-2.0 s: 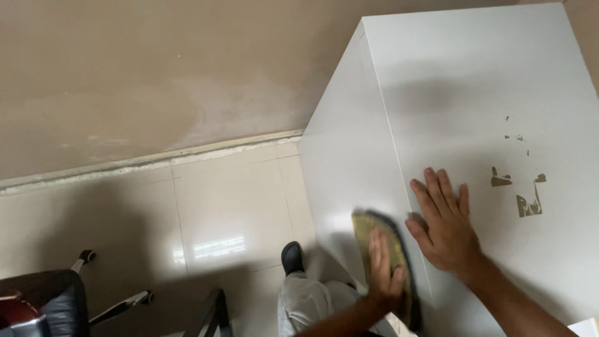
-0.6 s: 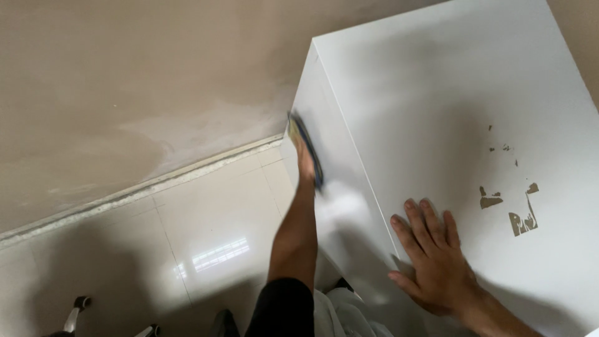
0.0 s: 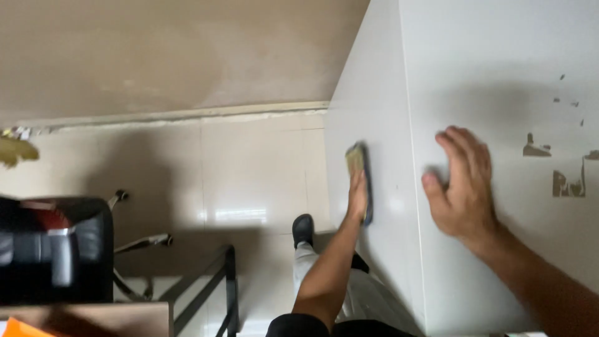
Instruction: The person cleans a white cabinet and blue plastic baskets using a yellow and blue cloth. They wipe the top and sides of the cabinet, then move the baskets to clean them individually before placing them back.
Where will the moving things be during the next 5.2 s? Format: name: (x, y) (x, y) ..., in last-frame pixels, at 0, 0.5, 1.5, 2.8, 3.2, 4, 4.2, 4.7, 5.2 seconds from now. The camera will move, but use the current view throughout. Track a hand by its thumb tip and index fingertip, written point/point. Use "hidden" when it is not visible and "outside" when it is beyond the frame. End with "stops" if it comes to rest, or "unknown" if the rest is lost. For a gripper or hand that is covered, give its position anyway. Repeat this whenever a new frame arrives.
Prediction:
yellow cloth with blue trim: (359, 183) (345, 227) (424, 289) (537, 212) (463, 167) (496, 69) (513, 46) (568, 9) (561, 16)
left hand: (362, 173)/(357, 161) (344, 216)/(339, 202) (451, 320)/(429, 300) (565, 255)/(579, 201) (514, 194)/(506, 136) (537, 110)/(548, 62) (543, 91)/(561, 47) (590, 48)/outside (598, 27)/outside
right hand: (423, 177)/(441, 136) (411, 207)/(409, 169) (435, 209)/(436, 173) outside (495, 239)/(518, 195) (448, 225)/(489, 187) (444, 224)/(488, 184) (426, 187)/(467, 171) (442, 185)/(487, 184)

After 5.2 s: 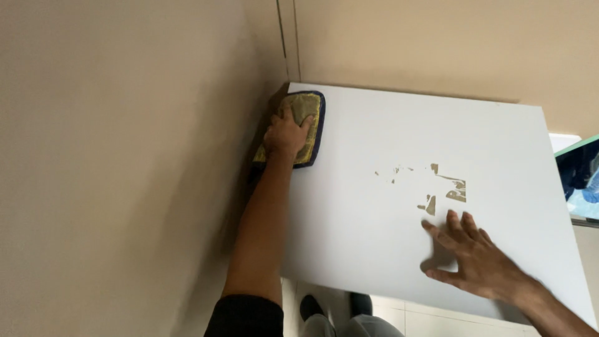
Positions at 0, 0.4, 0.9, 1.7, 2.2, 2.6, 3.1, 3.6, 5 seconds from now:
yellow cloth with blue trim: (293, 131) (266, 195) (269, 226) (309, 94) (436, 120) (474, 124) (472, 137) (506, 227) outside
left hand: (312, 118)/(283, 102) (287, 176)/(251, 163) (302, 206)/(262, 186) (338, 85)/(309, 66) (471, 119)/(447, 97) (516, 120)/(484, 98) (493, 138)/(491, 111) (541, 213)/(516, 192) outside
right hand: (427, 272)/(425, 226) (436, 269)/(420, 218) (460, 276)/(429, 225) (463, 254)/(441, 200) (475, 246)/(448, 199) (575, 245)/(536, 223) outside outside outside

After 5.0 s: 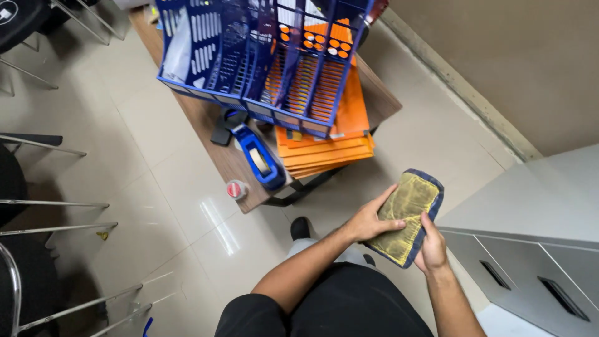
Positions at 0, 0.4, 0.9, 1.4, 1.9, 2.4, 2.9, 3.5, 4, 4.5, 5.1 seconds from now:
yellow cloth with blue trim: (406, 217) (329, 196) (293, 195) (296, 192) (281, 168) (284, 165) (283, 167) (335, 161) (474, 192) (568, 232) outside
blue plastic file rack with white labels: (307, 61) (307, 61) (383, 60) (400, 64) (425, 67) (435, 73) (468, 90) outside outside outside hidden
blue plastic file rack holding papers: (211, 51) (211, 51) (211, 51) (267, 35) (275, 61) (275, 61) (275, 61) (275, 61) hidden hidden hidden
left hand: (403, 222)/(396, 185) (313, 201)/(315, 177) (268, 201)/(282, 185) (271, 195)/(287, 181) (260, 170)/(273, 158) (262, 169)/(274, 156) (262, 169)/(276, 157) (312, 158)/(329, 149) (455, 171)/(477, 172) (551, 197)/(569, 208) outside
right hand: (424, 214)/(406, 205) (412, 172)/(397, 165) (399, 136)/(405, 127) (412, 135)/(408, 129) (426, 143)/(422, 136) (435, 147)/(431, 140) (449, 161)/(445, 152) (559, 220)/(559, 200) outside outside outside

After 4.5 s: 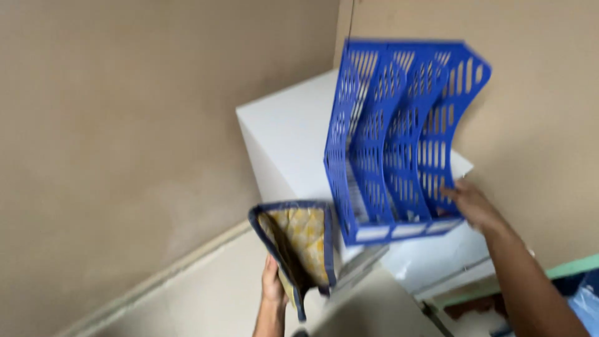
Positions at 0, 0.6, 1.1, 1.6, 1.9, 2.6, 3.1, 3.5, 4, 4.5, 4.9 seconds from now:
yellow cloth with blue trim: (298, 248) (300, 179) (367, 153) (364, 122) (336, 178) (328, 189) (344, 194) (301, 165) (348, 132) (349, 175) (380, 137)
blue plastic file rack with white labels: (395, 142) (407, 164) (421, 157) (404, 151) (400, 142) (390, 137) (372, 138) (365, 144) (376, 154) (400, 142) (409, 137)
left hand: (271, 258)/(281, 243) (297, 195)/(301, 180) (380, 149)/(363, 128) (372, 122)/(357, 95) (344, 165)/(334, 150) (331, 177)/(323, 167) (345, 182)/(323, 170) (301, 161)/(290, 151) (362, 132)/(314, 107) (353, 182)/(325, 157) (378, 147)/(356, 103)
right hand: (444, 187)/(443, 190) (408, 151)/(408, 127) (418, 123)/(379, 122) (381, 139)/(357, 131) (370, 135)/(343, 133) (349, 135)/(327, 134) (342, 141)/(313, 152) (332, 185)/(321, 173) (363, 205)/(352, 200) (400, 177)/(394, 153) (390, 118)/(399, 114)

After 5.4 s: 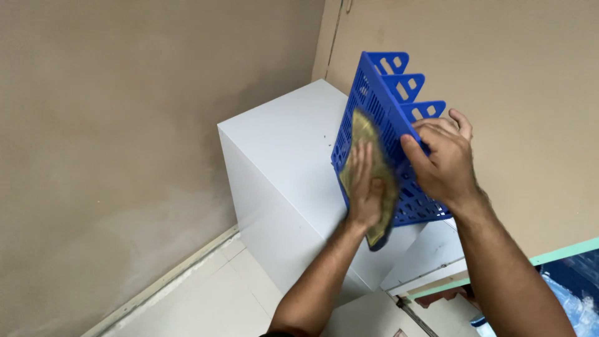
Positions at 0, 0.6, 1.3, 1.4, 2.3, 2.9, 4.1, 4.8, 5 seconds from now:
yellow cloth with blue trim: (370, 178) (358, 158) (309, 168) (303, 179) (346, 154) (318, 159) (277, 151) (289, 135) (267, 119)
blue plastic file rack with white labels: (391, 145) (377, 143) (367, 161) (360, 165) (399, 154) (400, 150) (378, 149) (404, 154) (410, 154)
left hand: (376, 173)/(365, 143) (368, 161)/(353, 128) (299, 144)/(304, 139) (290, 159)/(293, 147) (342, 155)/(340, 125) (326, 144)/(322, 132) (275, 136)/(248, 126) (311, 134)/(295, 109) (335, 143)/(331, 116)
right hand: (407, 137)/(413, 140) (412, 147)/(412, 155) (430, 151)/(428, 161) (437, 149)/(430, 158) (371, 133)/(384, 125) (389, 147)/(402, 140) (422, 189)/(445, 169) (405, 216)/(427, 198) (362, 221)/(404, 197)

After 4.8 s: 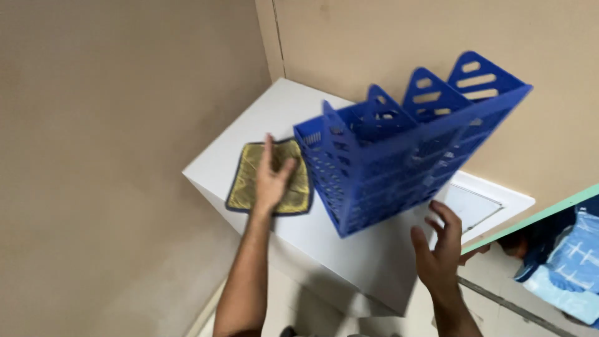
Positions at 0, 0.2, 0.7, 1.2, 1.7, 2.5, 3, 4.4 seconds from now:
yellow cloth with blue trim: (271, 178) (241, 169) (241, 169) (241, 169) (218, 168) (234, 152) stops
blue plastic file rack with white labels: (398, 150) (403, 144) (426, 144) (450, 141) (459, 142) (459, 142) (459, 142) (422, 104)
white filing cabinet: (328, 187) (328, 187) (328, 187) (328, 187) (322, 170) (316, 155) (310, 154) (310, 147)
left hand: (293, 157)/(269, 133) (321, 156)/(309, 128) (323, 163)/(323, 145) (315, 189)/(318, 170) (209, 151)/(206, 146) (222, 148)/(218, 142) (223, 145)/(219, 144) (322, 132)/(323, 110)
right hand: (418, 222)/(436, 199) (374, 237)/(411, 201) (380, 219)/(435, 180) (452, 208)/(457, 186) (441, 261)/(434, 249) (419, 268)/(420, 254) (414, 277)/(416, 262) (401, 146)/(423, 134)

